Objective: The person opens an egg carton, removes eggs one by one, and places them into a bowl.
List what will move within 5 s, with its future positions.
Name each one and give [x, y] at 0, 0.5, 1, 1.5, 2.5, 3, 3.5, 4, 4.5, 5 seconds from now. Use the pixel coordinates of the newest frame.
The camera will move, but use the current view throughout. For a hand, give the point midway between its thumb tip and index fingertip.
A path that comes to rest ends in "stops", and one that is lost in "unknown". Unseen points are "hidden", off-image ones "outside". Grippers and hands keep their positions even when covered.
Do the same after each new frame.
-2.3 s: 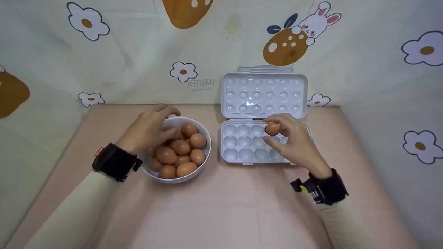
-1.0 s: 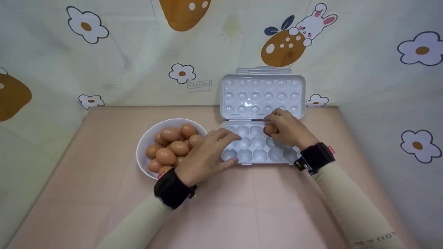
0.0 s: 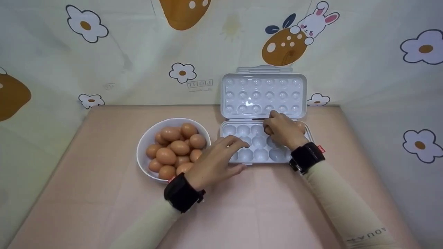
brown egg: [270, 129] [270, 127] [258, 137] [251, 144] [206, 134] [167, 135] [154, 141] [155, 142] [159, 142] [159, 142]
left hand: [245, 157] [244, 152] [244, 148] [247, 149] [206, 137] [166, 139] [153, 144] [155, 145] [157, 145] [159, 137]
right hand: [266, 135] [266, 129] [256, 139] [249, 147] [256, 135] [259, 134] [260, 134] [259, 135] [261, 134] [267, 131]

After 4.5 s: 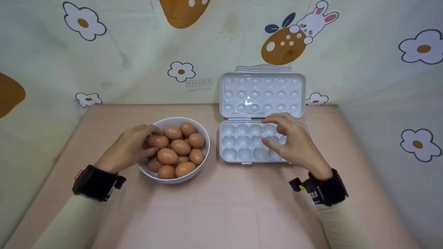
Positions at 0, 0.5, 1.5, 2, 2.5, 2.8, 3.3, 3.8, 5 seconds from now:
brown egg: [284, 128] [284, 128] [284, 128] [284, 128] [283, 128] [282, 128] [278, 127] [257, 142] [220, 140]
left hand: [156, 144] [158, 136] [218, 140] [250, 153] [254, 158] [253, 158] [250, 151] [249, 147] [221, 142]
right hand: [260, 133] [266, 130] [280, 127] [278, 129] [278, 133] [281, 133] [273, 131] [255, 143] [256, 140]

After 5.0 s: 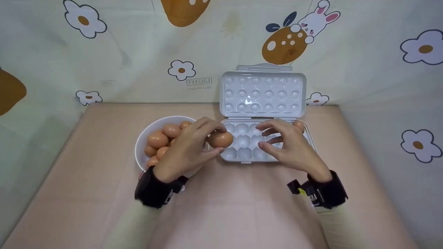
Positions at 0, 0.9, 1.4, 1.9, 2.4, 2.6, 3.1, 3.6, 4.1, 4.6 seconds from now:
brown egg: [220, 139] [191, 154] stops
left hand: [221, 141] [191, 156] [189, 156] [196, 152] [222, 145] [230, 145] [249, 153] [254, 157] [254, 160] [255, 161]
right hand: [256, 139] [258, 139] [257, 139] [261, 137] [278, 128] [286, 124] [294, 125] [294, 130] stops

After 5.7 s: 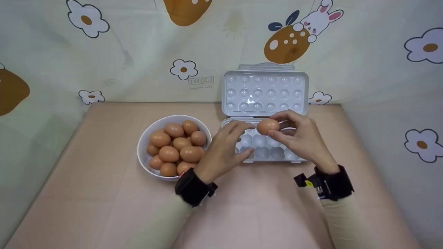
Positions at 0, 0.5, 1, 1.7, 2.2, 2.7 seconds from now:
brown egg: [268, 127] [252, 138] [238, 135] [169, 139] [147, 152] [149, 152]
left hand: [251, 140] [252, 141] [238, 137] [170, 142] [149, 155] [150, 156]
right hand: [266, 128] [251, 139] [253, 139] [258, 136] stops

